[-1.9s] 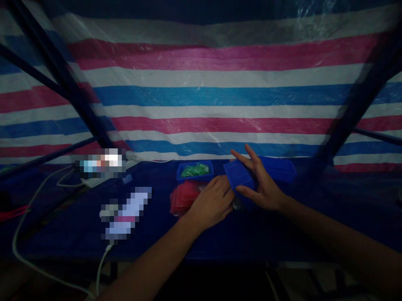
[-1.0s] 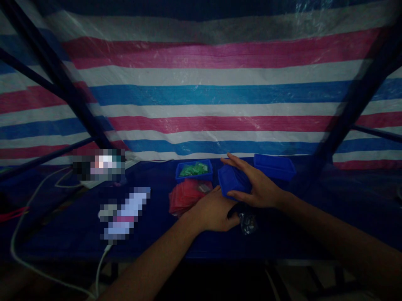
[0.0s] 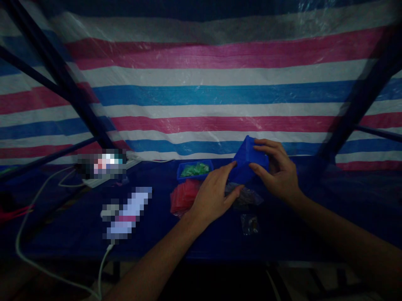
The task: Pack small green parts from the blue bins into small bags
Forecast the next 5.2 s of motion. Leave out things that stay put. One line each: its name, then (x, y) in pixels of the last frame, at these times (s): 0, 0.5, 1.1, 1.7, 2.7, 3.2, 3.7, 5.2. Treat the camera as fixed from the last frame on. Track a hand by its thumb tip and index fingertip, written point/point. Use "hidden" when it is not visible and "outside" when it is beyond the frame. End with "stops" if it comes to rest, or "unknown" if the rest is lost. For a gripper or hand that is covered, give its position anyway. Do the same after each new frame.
blue plastic bin: (249, 161) (223, 148) (234, 162) (235, 168) stops
large bunch of green bags: (195, 170) (195, 170) (195, 170) (195, 170) (201, 166) (204, 167) (204, 168) (198, 160)
left hand: (242, 188)/(238, 165) (221, 161)/(227, 154) (232, 166)/(236, 166) (232, 176)/(235, 167) (205, 168)/(190, 161) (210, 170)/(207, 169) (209, 179)/(209, 170) (206, 166)/(198, 169)
right hand: (253, 165)/(253, 149) (258, 161)/(259, 151) (264, 168)/(257, 160) (257, 174)/(250, 163) (252, 176)/(246, 174) stops

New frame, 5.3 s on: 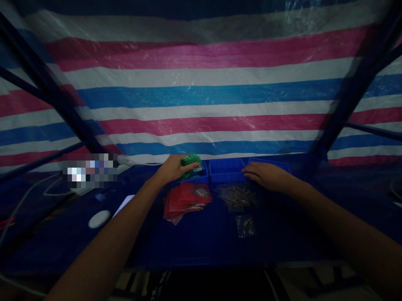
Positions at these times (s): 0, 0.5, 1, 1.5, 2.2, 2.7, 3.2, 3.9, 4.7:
large bunch of green bags: (191, 161) (230, 186) (229, 197) (220, 198) stops
small bunch of green bags: hidden (191, 177) (191, 177) hidden hidden hidden (196, 172) (194, 167) (213, 189)
left hand: (199, 164)/(191, 168) (227, 189)/(229, 181) (227, 213)/(231, 184) (207, 179)/(204, 169) (210, 173)/(205, 177) (210, 174)/(199, 182) (204, 182)/(197, 184) (204, 174)/(197, 178) (216, 191)/(218, 183)

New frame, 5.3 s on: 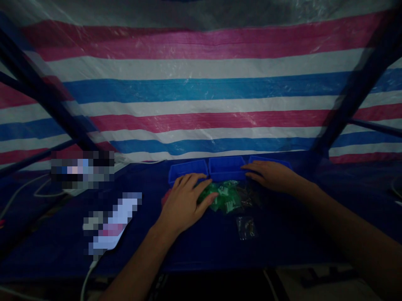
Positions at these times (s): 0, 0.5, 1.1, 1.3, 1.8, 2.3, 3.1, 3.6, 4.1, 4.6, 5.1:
small green bag of parts: hidden hidden hidden hidden hidden hidden (222, 189) (227, 177) (226, 158) (226, 173) (224, 168)
left hand: (214, 194)/(213, 180) (212, 177)/(215, 170) (214, 175)/(215, 171) (213, 177)/(215, 173) (209, 179)/(211, 171) (216, 190)/(216, 189) (219, 186)/(220, 186) (226, 180)/(226, 173) (222, 166)/(225, 149) (221, 177)/(227, 170) (226, 179)/(227, 162)
right hand: (248, 175)/(241, 168) (248, 175)/(240, 172) (247, 175)/(241, 173) (247, 176)/(240, 174) (243, 175)/(238, 166) (230, 207)/(220, 197) (231, 186)/(227, 186) (233, 172)/(230, 171) (226, 165)/(229, 152) (231, 169)/(224, 170) (228, 171)/(229, 167)

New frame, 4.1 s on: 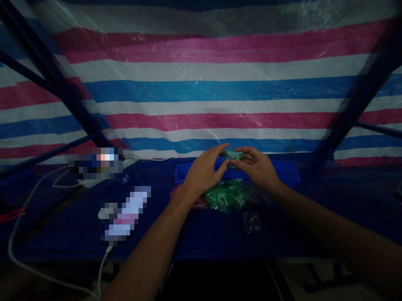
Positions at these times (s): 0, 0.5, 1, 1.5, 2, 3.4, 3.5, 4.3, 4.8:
small green bag of parts: (233, 156) (233, 170) (231, 165) (231, 166) (234, 171) (231, 167) (235, 169) (232, 167) (229, 163)
left hand: (230, 163)/(233, 146) (228, 173)/(234, 167) (233, 175)/(235, 158) (228, 170)/(232, 162) (230, 176)/(238, 167) (234, 177)/(235, 158) (233, 179)/(237, 163) (235, 181)/(236, 162) (225, 168)/(227, 158)
right hand: (233, 162)/(236, 150) (238, 165)/(231, 166) (235, 168)/(235, 164) (239, 164)/(236, 168) (238, 163)/(245, 172) (238, 165)/(241, 171) (238, 164)/(242, 171) (237, 166)/(237, 155) (244, 156)/(236, 166)

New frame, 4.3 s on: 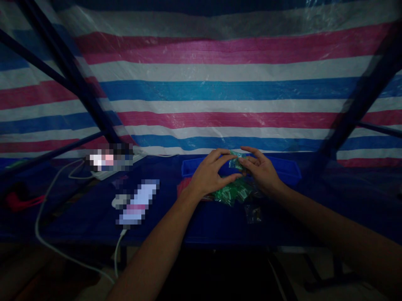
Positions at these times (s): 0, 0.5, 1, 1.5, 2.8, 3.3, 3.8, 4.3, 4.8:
small green bag of parts: (236, 162) (233, 158) (200, 146) (200, 153) hidden hidden hidden hidden hidden
small green bag of parts: hidden hidden (226, 199) (231, 214) (228, 214) (227, 216) (223, 219) (220, 222) (221, 238)
left hand: (239, 175)/(240, 157) (230, 163)/(231, 153) (201, 149)/(204, 144) (199, 154)/(200, 151) (212, 155)/(212, 158) (225, 163)/(225, 166) (226, 164)/(226, 166) (228, 165)/(228, 167) (229, 167)/(230, 170)
right hand: (240, 161)/(240, 151) (247, 152)/(239, 161) (245, 154)/(237, 161) (229, 204)/(228, 190) (227, 217)/(230, 214) (223, 216)/(230, 210) (226, 234)/(230, 218) (224, 233)/(228, 224) (231, 257)/(218, 238)

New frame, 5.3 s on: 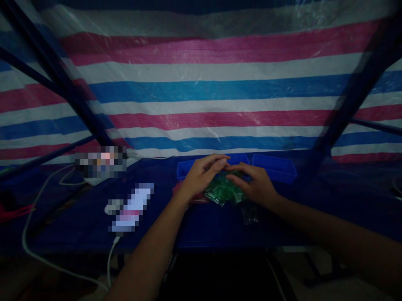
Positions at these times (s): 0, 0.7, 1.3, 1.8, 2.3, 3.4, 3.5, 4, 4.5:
small green bag of parts: (224, 171) (228, 162) (228, 162) (228, 161) (228, 161) (227, 163) (227, 163) (224, 163) (229, 166)
left hand: (227, 165)/(232, 160) (228, 170)/(228, 154) (228, 169)/(228, 154) (227, 169)/(228, 156) (228, 169)/(228, 154) (227, 166)/(224, 150) (231, 172)/(230, 155) (227, 166)/(227, 156) (227, 169)/(233, 164)
right hand: (229, 179)/(226, 172) (231, 166)/(233, 159) (231, 167)/(232, 156) (231, 168)/(232, 158) (231, 168)/(232, 155) (234, 162)/(233, 154) (234, 163)/(234, 155) (230, 167)/(230, 164) (235, 160)/(232, 159)

